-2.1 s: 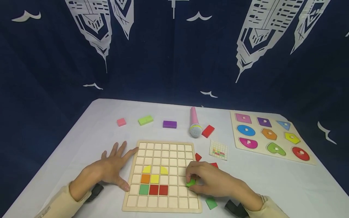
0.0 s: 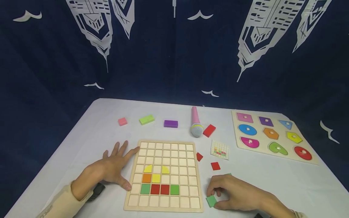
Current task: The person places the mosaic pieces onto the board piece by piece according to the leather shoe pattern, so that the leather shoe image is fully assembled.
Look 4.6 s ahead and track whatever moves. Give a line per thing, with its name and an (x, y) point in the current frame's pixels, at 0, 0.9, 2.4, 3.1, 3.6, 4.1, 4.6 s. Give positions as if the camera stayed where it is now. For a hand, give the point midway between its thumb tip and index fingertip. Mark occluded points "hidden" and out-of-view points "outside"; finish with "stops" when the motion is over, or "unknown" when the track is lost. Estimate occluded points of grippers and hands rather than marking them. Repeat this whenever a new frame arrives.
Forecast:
green square tile: (212, 201) (185, 188) stops
green square tile: (230, 177) (230, 177) hidden (230, 177) (213, 175) (177, 178) (167, 178)
right hand: (214, 204) (187, 191) (208, 182) (229, 179) (213, 177) (178, 181) (167, 183)

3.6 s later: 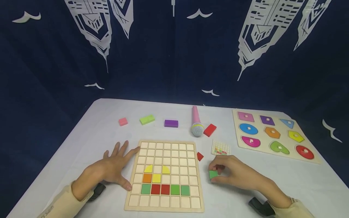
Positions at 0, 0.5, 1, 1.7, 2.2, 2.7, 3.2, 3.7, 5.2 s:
green square tile: (213, 175) (177, 178) (167, 178) stops
red square tile: (215, 166) (215, 166) (215, 166) (215, 166) (215, 166) (215, 166) (213, 166) (187, 173) (175, 179)
right hand: (214, 177) (179, 181) (167, 183) (171, 182) (200, 171) (218, 167) (215, 167) (190, 176) (203, 158)

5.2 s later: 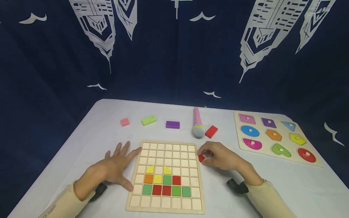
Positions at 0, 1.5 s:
red quarter-circle tile: (201, 159) (188, 172)
right hand: (204, 159) (194, 173)

